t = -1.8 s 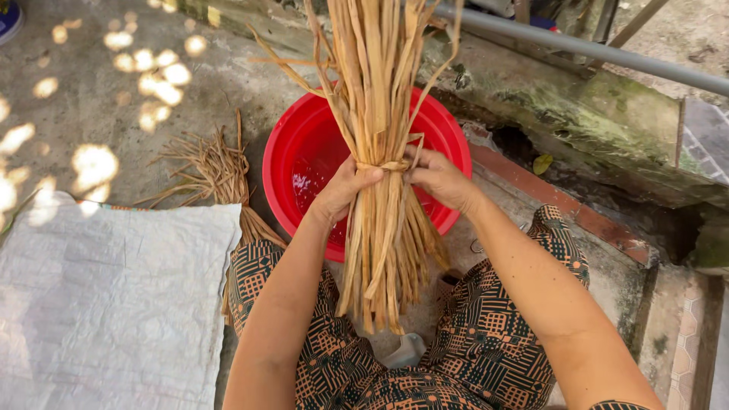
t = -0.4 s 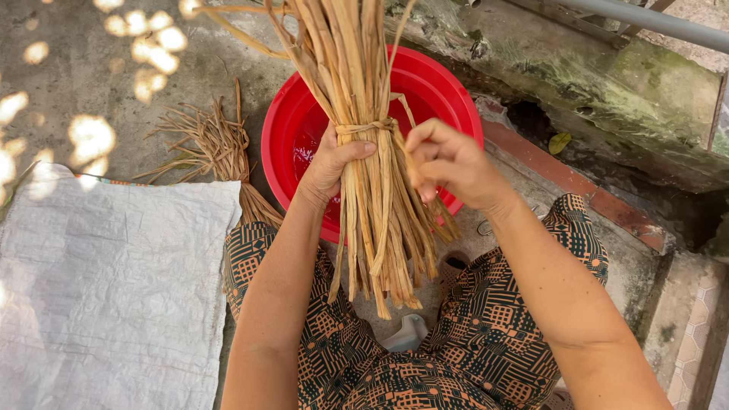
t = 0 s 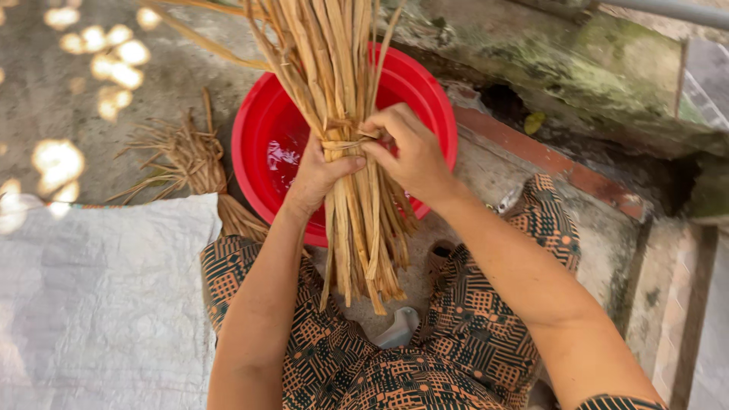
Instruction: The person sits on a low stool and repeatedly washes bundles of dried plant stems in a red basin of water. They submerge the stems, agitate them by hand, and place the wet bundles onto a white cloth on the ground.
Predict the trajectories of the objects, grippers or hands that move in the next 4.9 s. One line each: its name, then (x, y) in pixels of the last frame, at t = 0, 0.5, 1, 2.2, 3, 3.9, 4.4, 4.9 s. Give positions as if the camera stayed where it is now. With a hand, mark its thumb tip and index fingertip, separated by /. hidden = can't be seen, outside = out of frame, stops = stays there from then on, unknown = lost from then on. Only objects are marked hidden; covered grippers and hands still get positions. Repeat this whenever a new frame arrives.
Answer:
large bundle of dried stems: (344, 137) (346, 142) (334, 138) (331, 146) (321, 152) (326, 149) stops
left hand: (359, 159)/(343, 114) (359, 167)/(347, 126) (348, 163)/(347, 124) (352, 161)/(332, 125) (340, 174)/(337, 137) (347, 163)/(336, 128) (343, 166)/(347, 131) (348, 159)/(334, 123)
right hand: (366, 147)/(368, 130) (382, 130)/(386, 115) (386, 151)/(386, 145) (370, 143)/(368, 132) (367, 152)/(367, 136) (361, 187)/(361, 175) (377, 141)/(371, 132) (370, 155)/(370, 141)

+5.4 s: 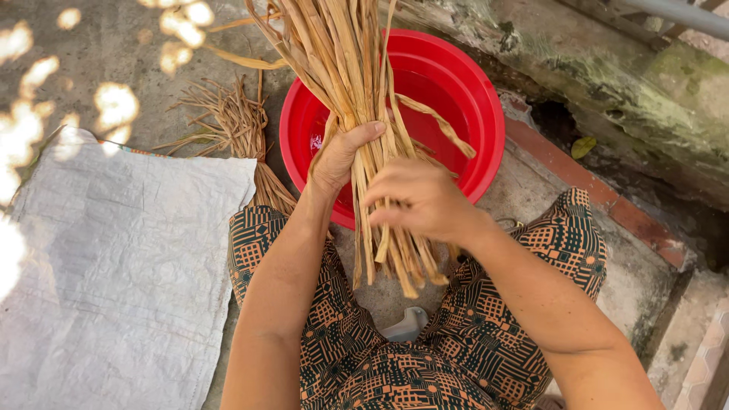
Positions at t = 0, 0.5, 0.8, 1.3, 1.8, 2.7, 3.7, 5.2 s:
large bundle of dried stems: (364, 120) (377, 129) (354, 131) (176, 145) (258, 171) (263, 178) (247, 168) (247, 168)
red plastic basin: (392, 131) (392, 131) (392, 131) (392, 131) (392, 131) (395, 125) (403, 162) (405, 166)
left hand: (379, 127)/(378, 99) (391, 129)/(382, 95) (373, 117)/(352, 84) (167, 119)/(174, 103) (266, 182)/(275, 179) (250, 196)/(243, 204) (254, 192)/(249, 194) (380, 184)/(351, 180)
right hand: (373, 213)/(375, 200) (389, 145)/(397, 97) (374, 170)/(384, 103) (455, 171)/(450, 145) (419, 259)/(409, 219) (415, 230)/(406, 217) (418, 269)/(409, 256) (437, 168)/(444, 139)

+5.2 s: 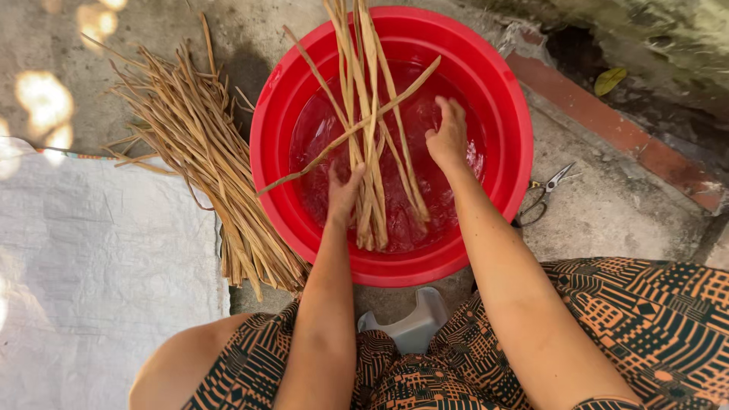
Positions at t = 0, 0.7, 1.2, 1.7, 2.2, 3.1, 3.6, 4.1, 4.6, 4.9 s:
small bunch of dried stems: (364, 131) (368, 128) (360, 137) (342, 138) (361, 143) (407, 138) (390, 130) (387, 137) (409, 143) (428, 160)
left hand: (367, 163)/(333, 157) (376, 168)/(387, 181) (362, 165)/(378, 165) (349, 166)/(364, 155) (367, 152)/(385, 161) (426, 183)/(426, 189) (376, 147)/(400, 151) (383, 141)/(388, 155) (412, 198)/(407, 190) (423, 178)/(427, 187)
right hand: (431, 133)/(437, 96) (388, 157)/(383, 161) (375, 172)/(374, 171) (356, 176)/(361, 156) (364, 183)/(372, 165) (406, 153)/(401, 157) (394, 131)/(400, 119) (379, 143)/(388, 125) (384, 127)/(391, 122) (412, 151)/(409, 148)

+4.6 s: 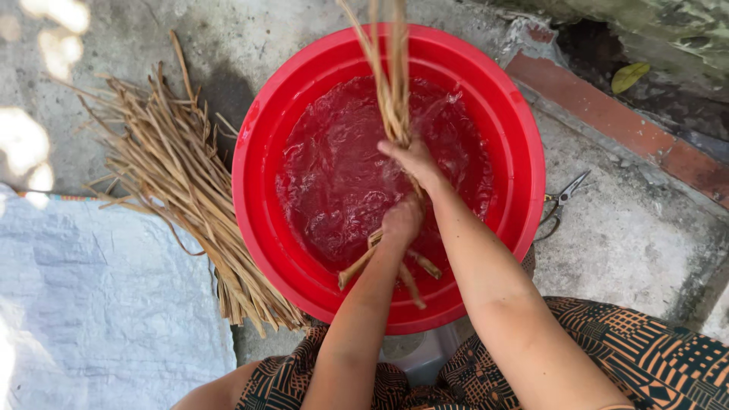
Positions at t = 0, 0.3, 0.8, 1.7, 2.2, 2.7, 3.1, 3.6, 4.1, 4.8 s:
small bunch of dried stems: (404, 154) (427, 171) (402, 173) (415, 194) (382, 212) (376, 235) (377, 244) (353, 261) (375, 228) (395, 196)
left hand: (412, 207)/(407, 196) (422, 189)/(428, 194) (377, 150)/(401, 153) (427, 213)/(416, 206) (353, 164)/(363, 142) (366, 163)/(395, 156) (422, 174)/(423, 189) (434, 232)/(433, 230) (387, 148)/(353, 122) (411, 197)/(412, 186)
right hand: (376, 139)/(384, 128) (410, 157)/(406, 153) (376, 142)/(381, 127) (383, 152)/(391, 143) (369, 167)/(375, 140) (366, 164)/(365, 143) (444, 141)/(439, 146) (421, 167)/(427, 180) (472, 150)/(446, 158) (400, 124)/(379, 130)

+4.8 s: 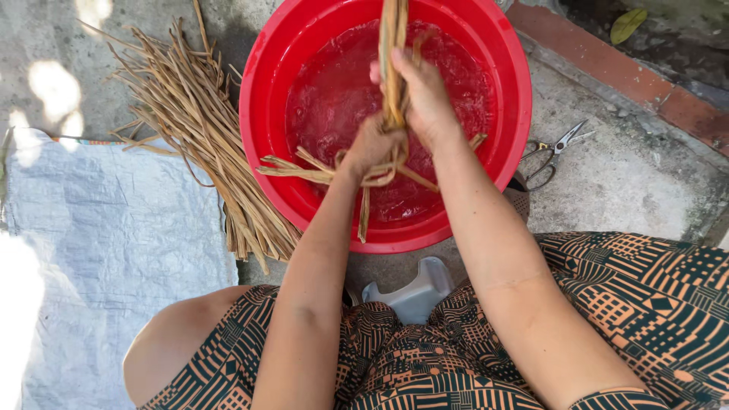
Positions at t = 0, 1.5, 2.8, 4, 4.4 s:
small bunch of dried stems: (391, 125) (383, 80) (374, 101) (379, 103) (344, 85)
left hand: (409, 138)/(411, 129) (383, 115)/(402, 117) (396, 127)/(388, 122) (419, 153)/(407, 146) (361, 101)/(366, 102)
right hand: (394, 47)/(377, 60) (386, 111)/(387, 104) (375, 144)/(370, 145) (394, 167)/(393, 167) (365, 167)/(365, 160)

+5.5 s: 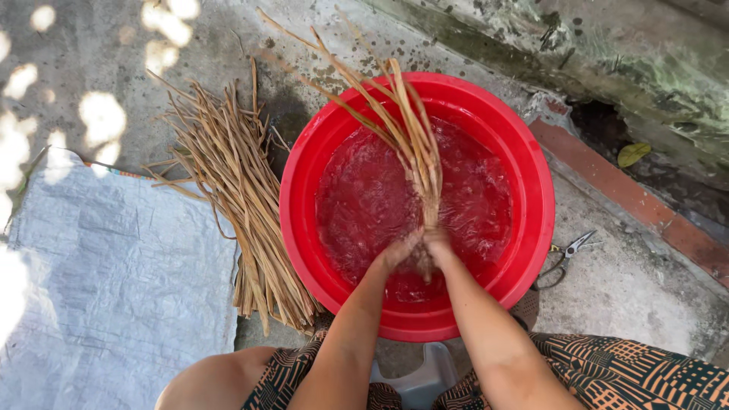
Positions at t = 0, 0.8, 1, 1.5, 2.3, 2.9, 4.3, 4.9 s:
small bunch of dried stems: (421, 165) (417, 162) (426, 165) (465, 178) (431, 204) (299, 94) (136, 326) (136, 326)
left hand: (425, 216)/(422, 224) (428, 196)/(423, 204) (440, 220)/(432, 234) (428, 264)/(412, 259) (350, 205)/(346, 192) (209, 117)/(203, 106) (263, 340)/(222, 321) (272, 262)/(260, 255)
right hand: (414, 222)/(413, 224) (410, 199)/(408, 203) (414, 208)/(412, 214) (452, 184)/(449, 188) (423, 197)/(435, 204) (402, 218)/(397, 213) (436, 243)/(434, 238) (425, 246)/(422, 240)

